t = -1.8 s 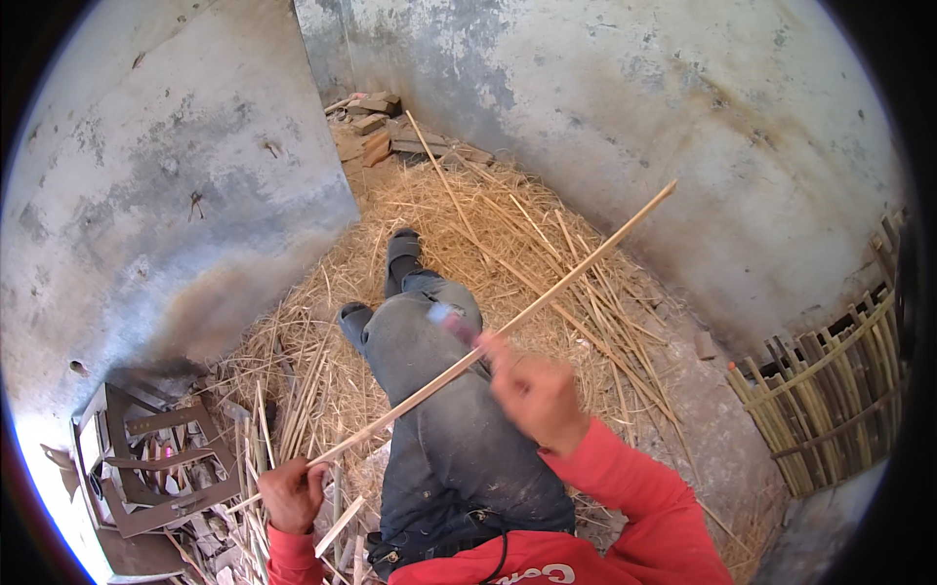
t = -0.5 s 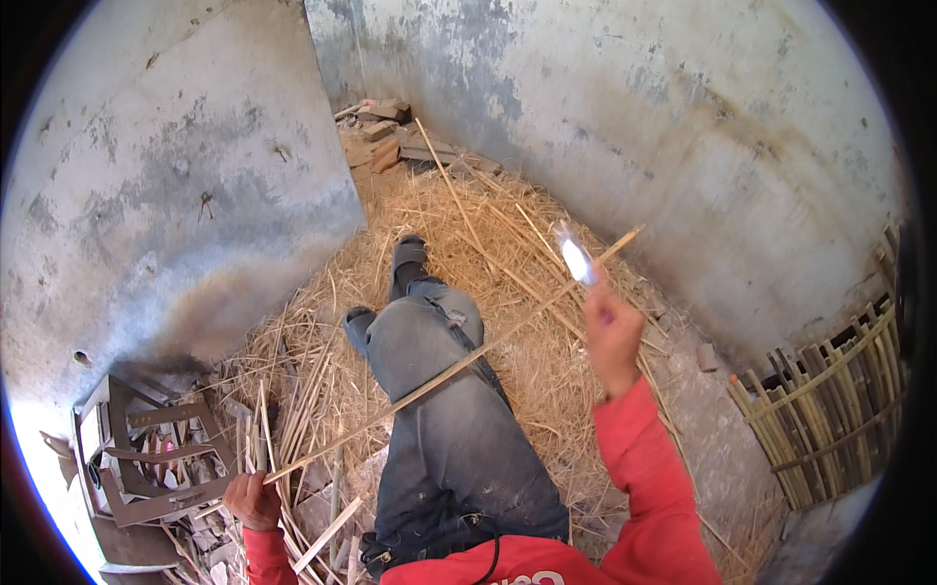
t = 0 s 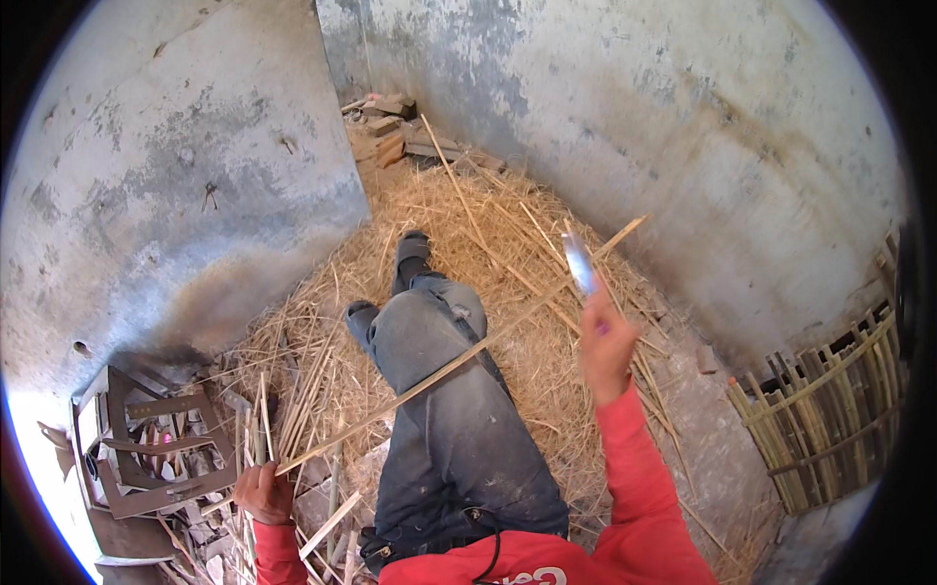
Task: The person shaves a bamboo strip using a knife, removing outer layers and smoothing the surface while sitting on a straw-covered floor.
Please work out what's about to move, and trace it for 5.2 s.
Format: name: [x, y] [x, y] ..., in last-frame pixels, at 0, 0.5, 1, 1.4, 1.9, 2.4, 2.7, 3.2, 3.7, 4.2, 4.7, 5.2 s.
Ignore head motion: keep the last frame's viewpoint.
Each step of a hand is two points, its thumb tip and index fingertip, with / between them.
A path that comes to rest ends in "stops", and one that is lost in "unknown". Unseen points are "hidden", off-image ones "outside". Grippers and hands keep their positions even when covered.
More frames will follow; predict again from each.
long bamboo strip: [468, 354] [463, 354] [485, 337] [479, 335] [459, 357] [441, 361] [441, 365] [478, 327] [446, 360] [443, 363] [454, 353] [446, 356]
pink-handled knife: [589, 284] [478, 337] [452, 370] [461, 320] [591, 236] [583, 252] [528, 303] [429, 376] [610, 234] [593, 257] [608, 249] [579, 258]
left hand: [277, 464]/[274, 468] [317, 450]/[317, 446] [374, 427]/[370, 415] [364, 435]/[354, 429] [297, 470]/[287, 460] [291, 471]/[280, 467] [290, 469]/[280, 468] [347, 444]/[336, 461] [310, 475]/[299, 489] [308, 465]/[293, 484] [304, 462]/[292, 473] [299, 462]/[287, 476]
right hand: [584, 304]/[583, 280] [509, 364]/[503, 337] [483, 381]/[479, 351] [460, 349]/[472, 304] [577, 247]/[598, 217] [590, 266]/[594, 241] [536, 317]/[535, 289] [461, 400]/[446, 370] [614, 237]/[617, 203] [596, 262]/[597, 234] [612, 260]/[612, 232] [587, 269]/[586, 241]

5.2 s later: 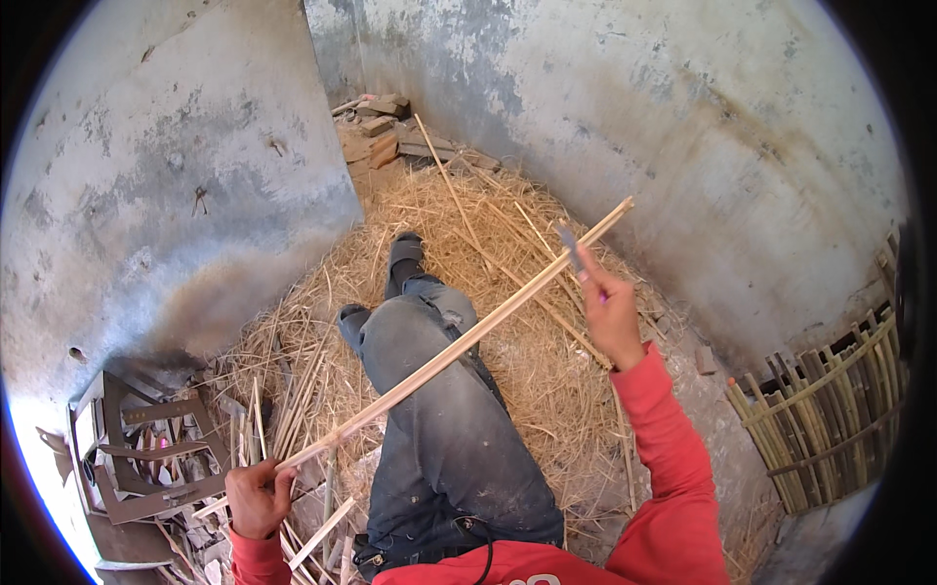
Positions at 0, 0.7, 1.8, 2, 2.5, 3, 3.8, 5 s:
long bamboo strip: [439, 363] [451, 359] [452, 357] [448, 359] [453, 354] [466, 342] [476, 328] [466, 344]
pink-handled knife: [577, 262] [596, 245] [531, 286] [498, 327] [532, 291] [460, 347] [490, 342] [465, 356]
left hand: [290, 470]/[278, 483] [305, 468]/[290, 484] [313, 474]/[300, 491] [312, 473]/[297, 490] [321, 472]/[306, 490] [355, 445]/[337, 467] [371, 445]/[360, 448] [310, 480]/[297, 498]
right hand: [586, 273]/[585, 244] [600, 256]/[600, 225] [538, 311]/[535, 266] [513, 337]/[507, 306] [535, 302]/[532, 277] [499, 366]/[492, 333] [500, 358]/[494, 324] [482, 373]/[475, 337]

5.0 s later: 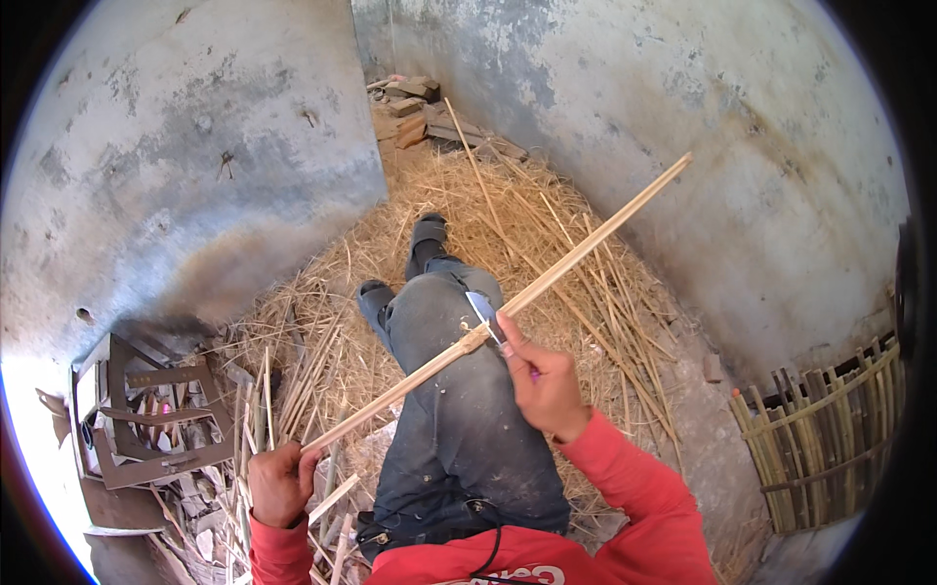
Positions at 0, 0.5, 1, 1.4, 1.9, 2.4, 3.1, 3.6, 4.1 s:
pink-handled knife: [495, 333] [506, 329] [516, 294] [548, 324] [516, 346] [511, 345] [501, 329] [508, 321] [525, 296]
left hand: [323, 451]/[308, 470] [329, 448]/[311, 468] [331, 445]/[311, 466] [344, 454]/[329, 479] [340, 460]/[325, 484] stops
right hand: [511, 352]/[506, 315] [522, 356]/[501, 324] [499, 326]/[532, 243] [512, 350]/[538, 287] [532, 368]/[519, 327] [523, 367]/[510, 332] [529, 367]/[504, 330] [529, 340]/[512, 301] [508, 324]/[514, 300]

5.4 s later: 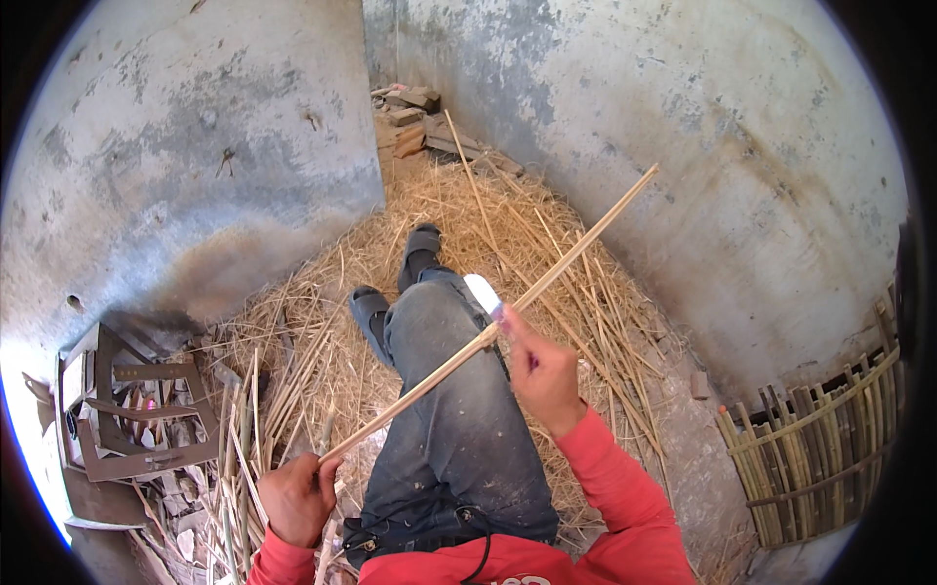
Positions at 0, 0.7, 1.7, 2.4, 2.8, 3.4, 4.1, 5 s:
long bamboo strip: [490, 333] [494, 329] [455, 362] [489, 339] [506, 329] [440, 375] [451, 374] [491, 357]
pink-handled knife: [496, 310] [536, 298] [635, 247] [535, 303] [487, 337] [644, 249] [576, 282] [569, 305]
left hand: [333, 459]/[313, 484] [329, 470]/[314, 493] [240, 475]/[224, 498] [304, 466]/[294, 491] [316, 458]/[303, 486] [202, 483]/[198, 504] [224, 464]/[211, 488] [289, 469]/[280, 506]
right hand: [525, 328]/[520, 300] [522, 321]/[540, 275] [635, 257]/[639, 240] [542, 320]/[543, 293] [508, 348]/[508, 316] [647, 262]/[653, 234] [580, 296]/[583, 266] [547, 327]/[570, 283]

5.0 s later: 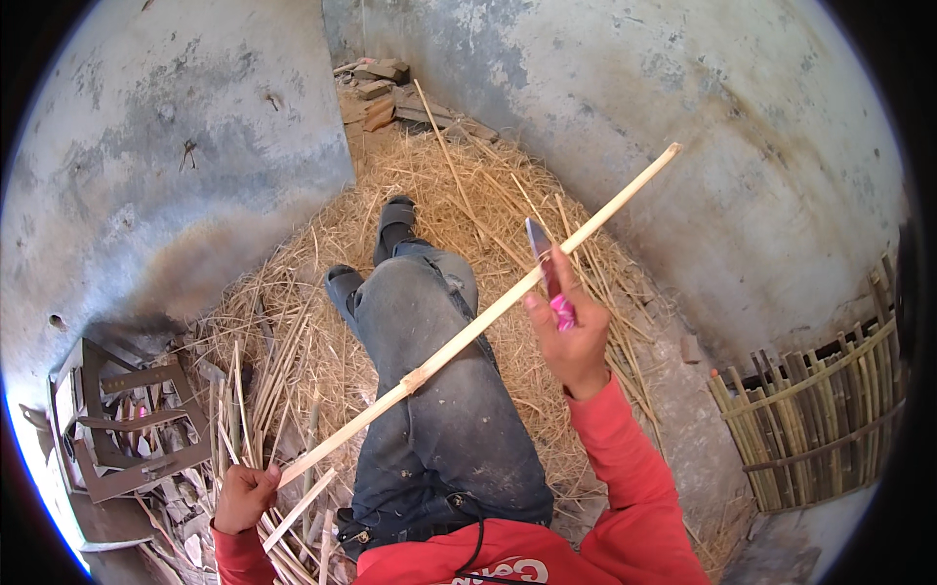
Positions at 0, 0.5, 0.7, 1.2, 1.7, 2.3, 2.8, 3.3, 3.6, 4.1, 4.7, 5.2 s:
long bamboo strip: [471, 332] [462, 342] [455, 346] [463, 345] [468, 338] [469, 333] [460, 342] [469, 327] [477, 317] [474, 328] [451, 338] [443, 341]
pink-handled knife: [550, 273] [626, 198] [654, 196] [592, 249] [523, 296] [599, 231] [602, 241] [439, 347] [419, 396] [576, 212] [663, 193] [591, 231]
left hand: [274, 466]/[269, 505] [249, 488]/[246, 518] [239, 486]/[237, 515] [249, 480]/[243, 511] [261, 484]/[253, 519] [254, 484]/[246, 517] [237, 477]/[226, 509] [256, 485]/[245, 518] [270, 486]/[259, 520] [272, 492]/[255, 501] [233, 484]/[218, 497] [232, 477]/[212, 484]
right hand: [528, 299]/[550, 250] [626, 212]/[634, 182] [658, 202]/[660, 177] [600, 262]/[601, 232] [547, 326]/[540, 293] [606, 253]/[606, 222] [610, 247]/[609, 218] [479, 365]/[461, 332] [454, 416]/[418, 386] [586, 239]/[583, 204] [667, 210]/[672, 185] [604, 241]/[605, 209]

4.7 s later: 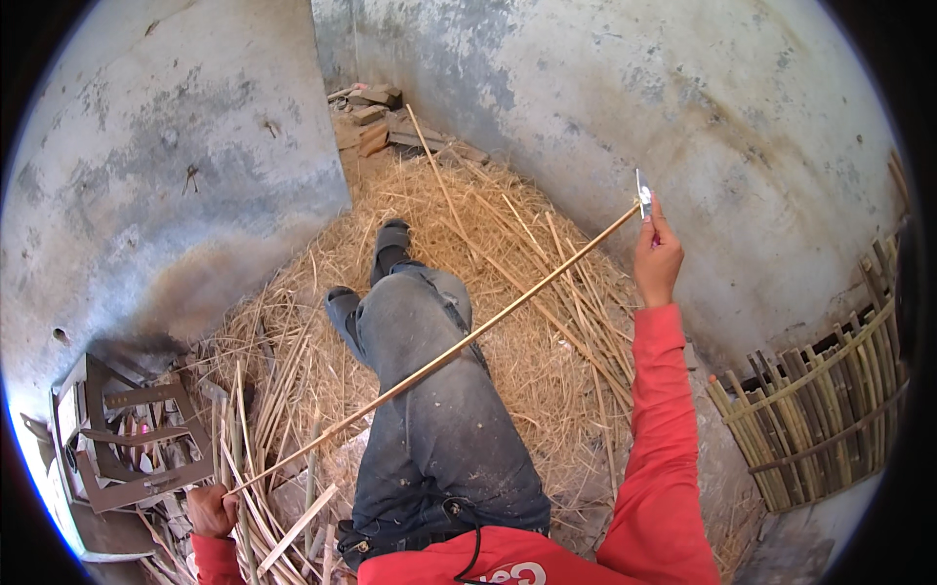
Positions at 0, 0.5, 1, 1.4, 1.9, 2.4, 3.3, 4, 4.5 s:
long bamboo strip: [447, 354] [439, 357] [452, 352] [480, 328] [450, 362] [426, 376] [454, 346] [447, 369] [434, 377]
pink-handled knife: [644, 203] [574, 244] [538, 289] [464, 337] [516, 285] [626, 235] [430, 339] [596, 265] [613, 250]
left hand: [236, 494]/[221, 507] [234, 487]/[214, 495] [253, 494]/[232, 504] [305, 473]/[278, 491] [253, 493]/[229, 505] [195, 494]/[181, 500] [249, 473]/[224, 489] [229, 485]/[206, 494] [218, 492]/[199, 494]
right hand: [649, 219]/[653, 195] [588, 253]/[587, 222] [548, 310]/[546, 278] [486, 362]/[474, 325] [534, 308]/[522, 276] [632, 251]/[636, 220] [461, 363]/[446, 317] [575, 265]/[607, 233] [623, 259]/[626, 237]

